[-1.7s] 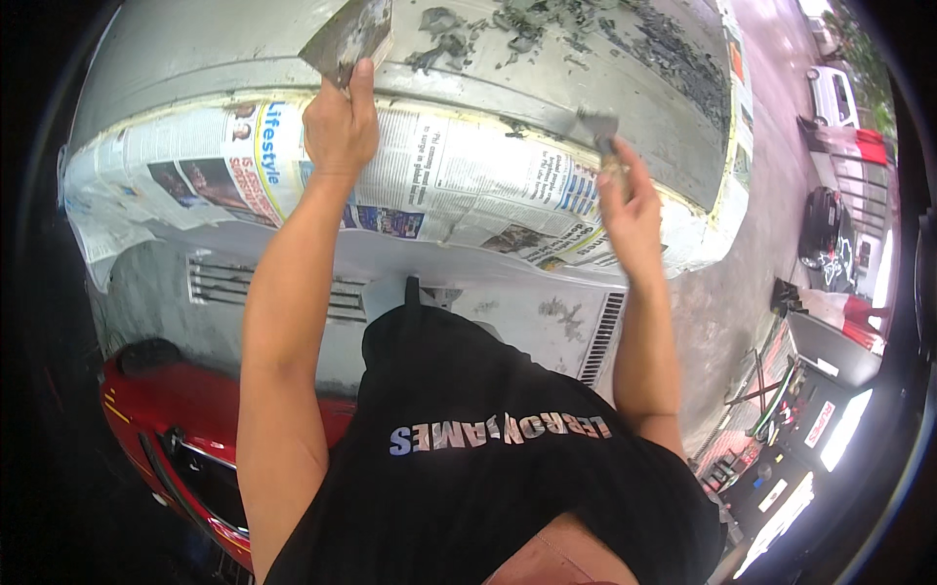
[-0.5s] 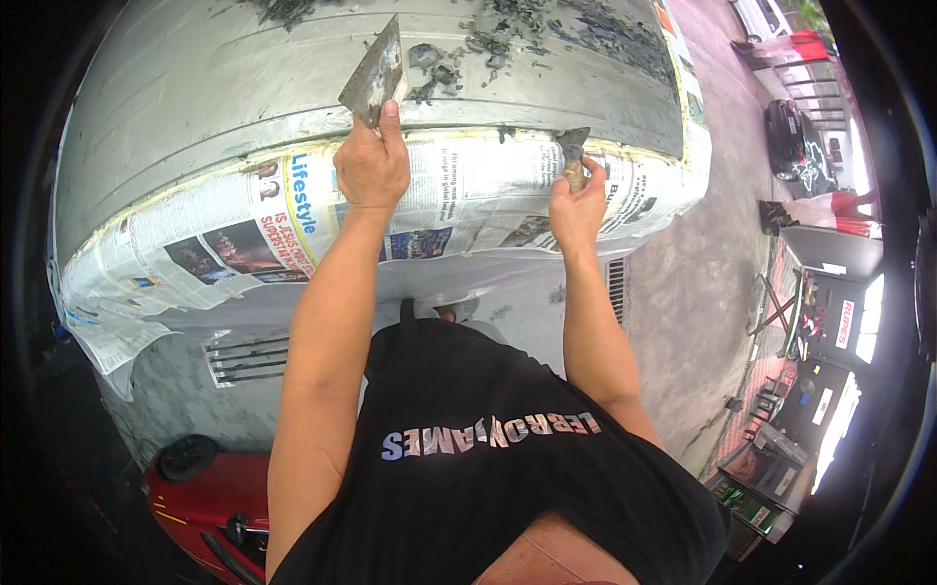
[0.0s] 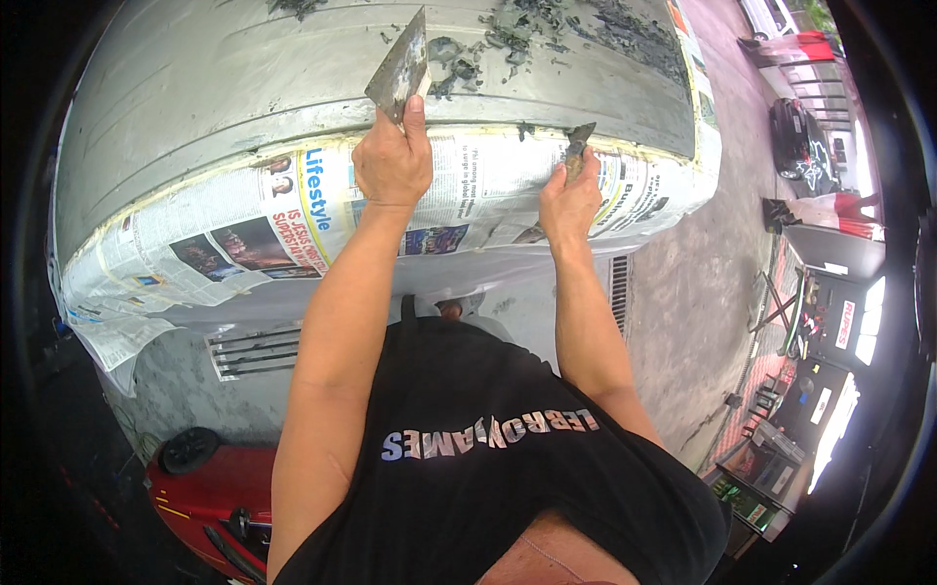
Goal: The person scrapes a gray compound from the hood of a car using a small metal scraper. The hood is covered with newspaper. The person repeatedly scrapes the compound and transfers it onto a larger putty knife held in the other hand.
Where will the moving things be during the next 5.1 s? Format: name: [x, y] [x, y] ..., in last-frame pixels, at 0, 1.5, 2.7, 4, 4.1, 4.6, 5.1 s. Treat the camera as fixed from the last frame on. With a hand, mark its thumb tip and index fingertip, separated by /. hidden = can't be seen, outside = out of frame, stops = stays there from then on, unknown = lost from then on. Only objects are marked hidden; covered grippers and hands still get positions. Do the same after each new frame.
wide metal putty knife: [400, 69] [394, 68] [388, 67] [266, 86] stops
small wooden-handled metal scraper: [577, 152] [559, 149] [542, 129] [535, 93] [522, 107] [441, 157] [519, 93]
left hand: [418, 99]/[403, 94] [412, 98]/[397, 92] [407, 97]/[390, 91] [287, 108]/[280, 102] stops
right hand: [560, 167]/[589, 150] [552, 170]/[574, 143] [544, 137]/[549, 122] [522, 98]/[521, 78] [517, 110]/[512, 90] [440, 144]/[437, 126] [515, 98]/[515, 76]

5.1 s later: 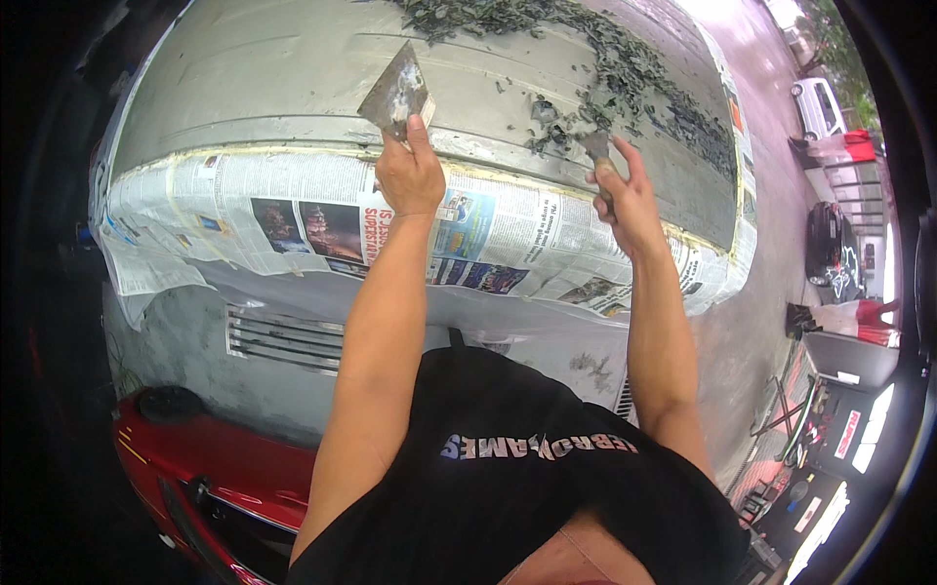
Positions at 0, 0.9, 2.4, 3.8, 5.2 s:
wide metal putty knife: [398, 94] [401, 87] [394, 91] [399, 90] [396, 118]
small wooden-handled metal scraper: [602, 164] [549, 194] [574, 200] [642, 193] [645, 163]
left hand: [417, 115]/[406, 107] [418, 110]/[406, 107] [414, 114]/[404, 110] [415, 113]/[402, 110] [402, 143]/[403, 148]
right hand: [599, 167]/[600, 148] [548, 214]/[559, 189] [569, 219]/[583, 201] [633, 213]/[648, 197] [641, 179]/[654, 168]

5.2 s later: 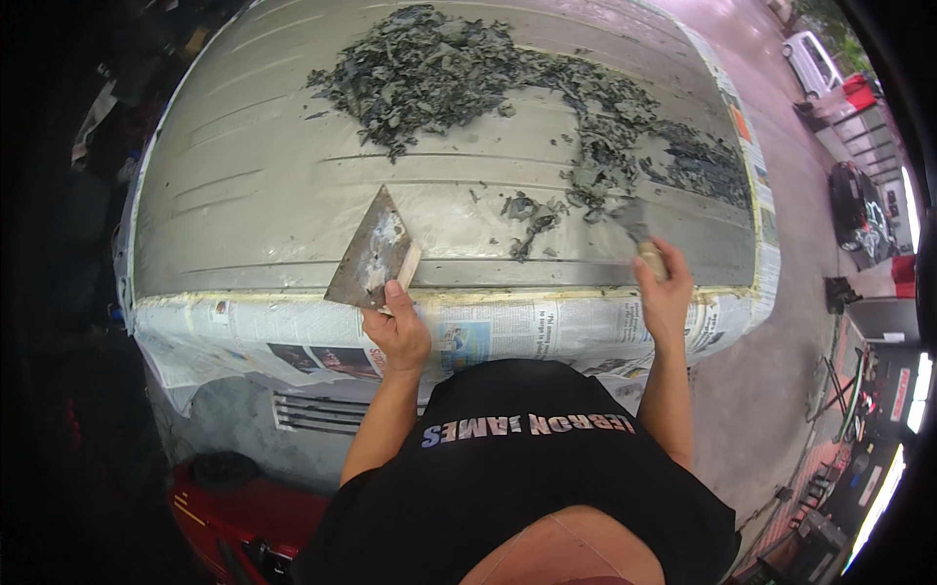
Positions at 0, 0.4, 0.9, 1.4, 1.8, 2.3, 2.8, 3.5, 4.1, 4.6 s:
wide metal putty knife: [376, 256] [365, 221] [518, 277] [455, 120] [441, 118] [611, 88] [380, 108] [459, 164] [388, 233] [564, 208]
small wooden-handled metal scraper: [643, 240] [657, 282] [645, 275] [643, 283] [636, 283] [635, 283] [646, 267] [555, 181] [653, 230] [591, 236]
left hand: [387, 283]/[391, 284] [366, 247]/[369, 258] [517, 285]/[518, 284] [443, 137]/[443, 141] [418, 105]/[419, 109] [602, 71]/[595, 64] [352, 120]/[361, 114] [447, 203]/[459, 196] [394, 260]/[387, 252] [561, 239]/[570, 226]
right hand: [640, 261]/[654, 241] [641, 297]/[663, 286] [635, 295]/[657, 281] [631, 301]/[654, 288] [625, 303]/[648, 288] [621, 304]/[647, 292] [638, 294]/[658, 273] [563, 215]/[566, 185] [654, 256]/[654, 247] [588, 251]/[599, 235]

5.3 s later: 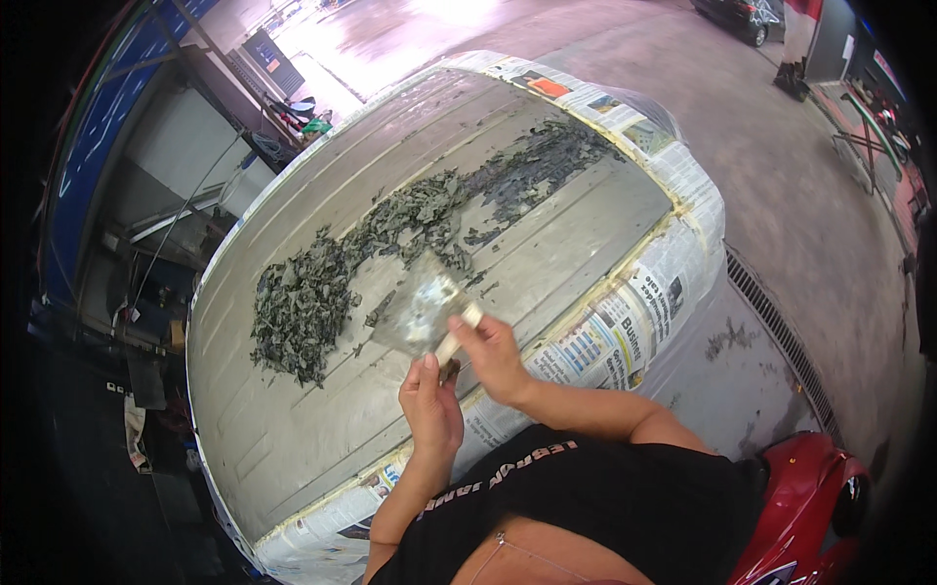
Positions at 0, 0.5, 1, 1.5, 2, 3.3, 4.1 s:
wide metal putty knife: [427, 312] [650, 159] [637, 181] [620, 148] [652, 179] [655, 158] [593, 185]
small wooden-handled metal scraper: [447, 369] [375, 419] [373, 430] [373, 430] [374, 428] [372, 430] [368, 436]
left hand: [428, 360]/[436, 350] [415, 429]/[407, 425] [412, 440]/[406, 438] [412, 440]/[406, 437] [412, 437]/[406, 436] [411, 439]/[404, 438] [411, 443]/[400, 443]
right hand: [459, 317]/[448, 317] [659, 156]/[658, 152] [642, 169]/[641, 165] [622, 138]/[619, 132] [657, 166]/[655, 160] [662, 151]/[659, 146] [598, 169]/[598, 158]

